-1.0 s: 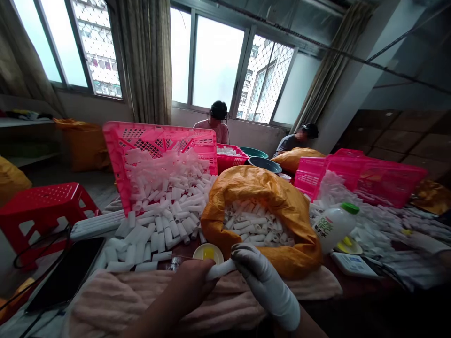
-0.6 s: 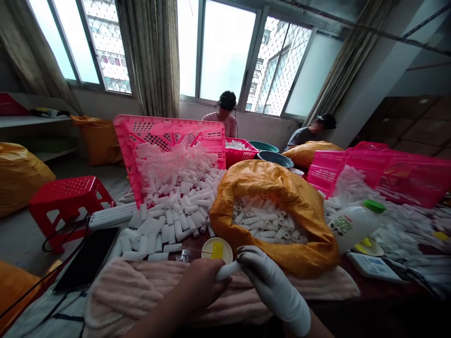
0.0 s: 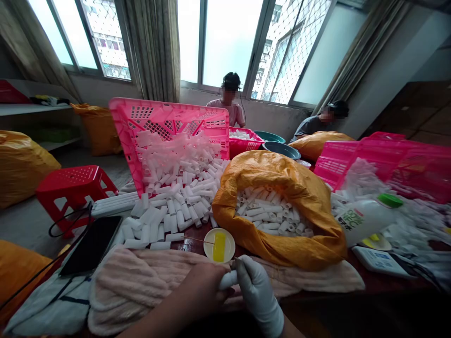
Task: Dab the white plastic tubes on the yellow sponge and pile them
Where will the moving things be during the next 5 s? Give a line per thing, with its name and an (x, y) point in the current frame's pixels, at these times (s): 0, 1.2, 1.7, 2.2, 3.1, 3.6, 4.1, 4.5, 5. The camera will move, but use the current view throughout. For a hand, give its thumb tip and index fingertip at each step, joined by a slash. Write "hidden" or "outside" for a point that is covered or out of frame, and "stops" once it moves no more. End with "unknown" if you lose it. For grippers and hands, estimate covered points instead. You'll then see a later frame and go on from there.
white plastic tube: hidden hidden (174, 227) (198, 240) stops
left hand: (231, 289)/(229, 286) (176, 242)/(180, 241) (172, 231)/(173, 226) (196, 241)/(199, 238) (199, 242)/(198, 244) stops

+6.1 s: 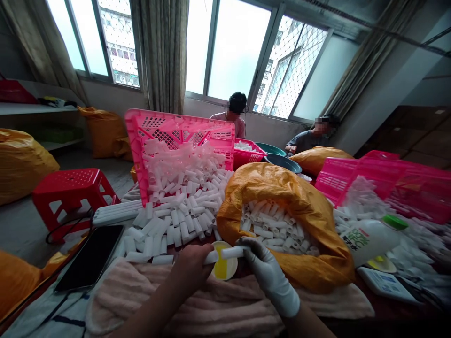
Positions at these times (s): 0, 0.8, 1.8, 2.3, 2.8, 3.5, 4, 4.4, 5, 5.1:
white plastic tube: (211, 257) (222, 283) hidden hidden hidden hidden hidden hidden hidden hidden
white plastic tube: (233, 253) (231, 278) hidden hidden hidden hidden hidden hidden hidden hidden
white plastic tube: hidden hidden hidden (173, 272) (180, 271) (201, 255) stops
white plastic tube: hidden hidden hidden hidden (275, 220) (224, 244) stops
left hand: (208, 262)/(212, 259) (220, 284)/(219, 284) (156, 266)/(164, 265) (169, 276)/(167, 269) (176, 273)/(183, 267) (201, 258)/(198, 261) (201, 259)/(199, 261) stops
right hand: (243, 250)/(239, 244) (240, 275)/(235, 269) unknown

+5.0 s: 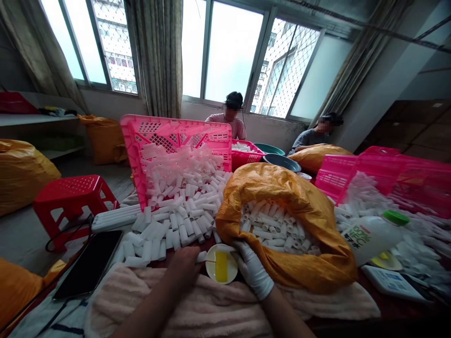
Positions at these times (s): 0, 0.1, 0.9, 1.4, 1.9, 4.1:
white plastic tube: (202, 256) (202, 256) (202, 256) (203, 253) (218, 273) hidden
white plastic tube: (225, 247) (226, 246) (224, 246) (231, 245) (229, 267) hidden
left hand: (198, 260)/(198, 260) (198, 260)/(198, 260) (199, 260)/(198, 260) (198, 259)/(204, 249) (214, 275)/(215, 277) unknown
right hand: (233, 251)/(227, 243) (233, 250)/(227, 245) (232, 250)/(227, 246) (241, 240)/(237, 236) (228, 268)/(223, 262) (271, 224)/(269, 220)

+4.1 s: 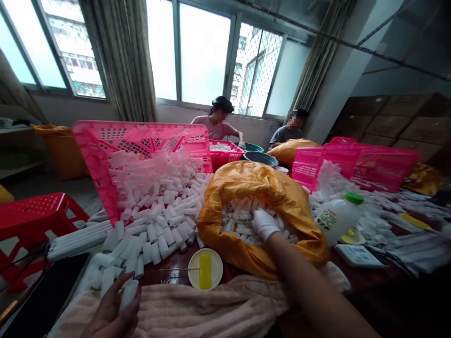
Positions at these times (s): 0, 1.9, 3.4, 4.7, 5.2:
right hand: (252, 221)/(250, 217) (214, 256)/(208, 252) (216, 251)/(212, 247) unknown

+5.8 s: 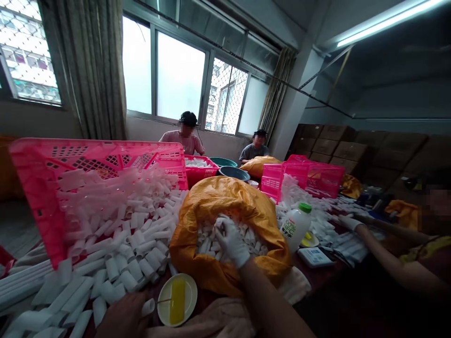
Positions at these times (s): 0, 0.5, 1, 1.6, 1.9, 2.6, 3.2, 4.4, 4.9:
white plastic tube: (148, 307) (155, 304) (153, 312) (153, 308) (151, 311) (154, 307) (152, 308) outside hidden
white plastic tube: (223, 228) (193, 266) hidden hidden hidden (181, 278) (184, 278) outside hidden
left hand: (139, 314)/(147, 309) (147, 315)/(157, 306) (147, 318)/(153, 316) (148, 316)/(156, 311) (147, 315)/(154, 312) (151, 311)/(153, 314) (149, 313)/(152, 314) outside outside
right hand: (213, 229)/(213, 228) (196, 268)/(190, 263) (187, 280)/(177, 275) (189, 280)/(179, 276) (190, 280)/(181, 276) (188, 282)/(181, 279) (191, 281)/(183, 277) outside unknown

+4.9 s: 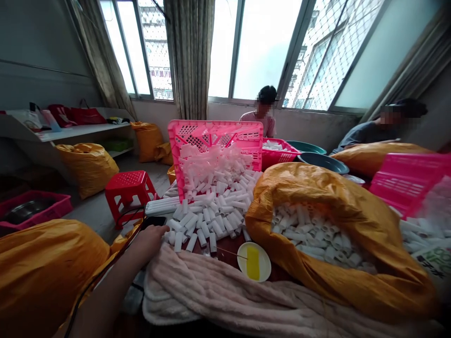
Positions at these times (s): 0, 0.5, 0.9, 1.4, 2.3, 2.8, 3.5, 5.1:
white plastic tube: hidden (183, 220) (235, 248) (239, 250) (239, 249) (239, 251) (238, 249) hidden
white plastic tube: hidden hidden (297, 216) (257, 246) (259, 247) (258, 249) (260, 245) hidden
left hand: (158, 236)/(169, 229) (185, 225)/(185, 219) (232, 252)/(233, 252) (237, 254)/(237, 254) (236, 255)/(237, 255) (236, 254)/(236, 254) (237, 253)/(237, 250) (206, 243)/(219, 238)

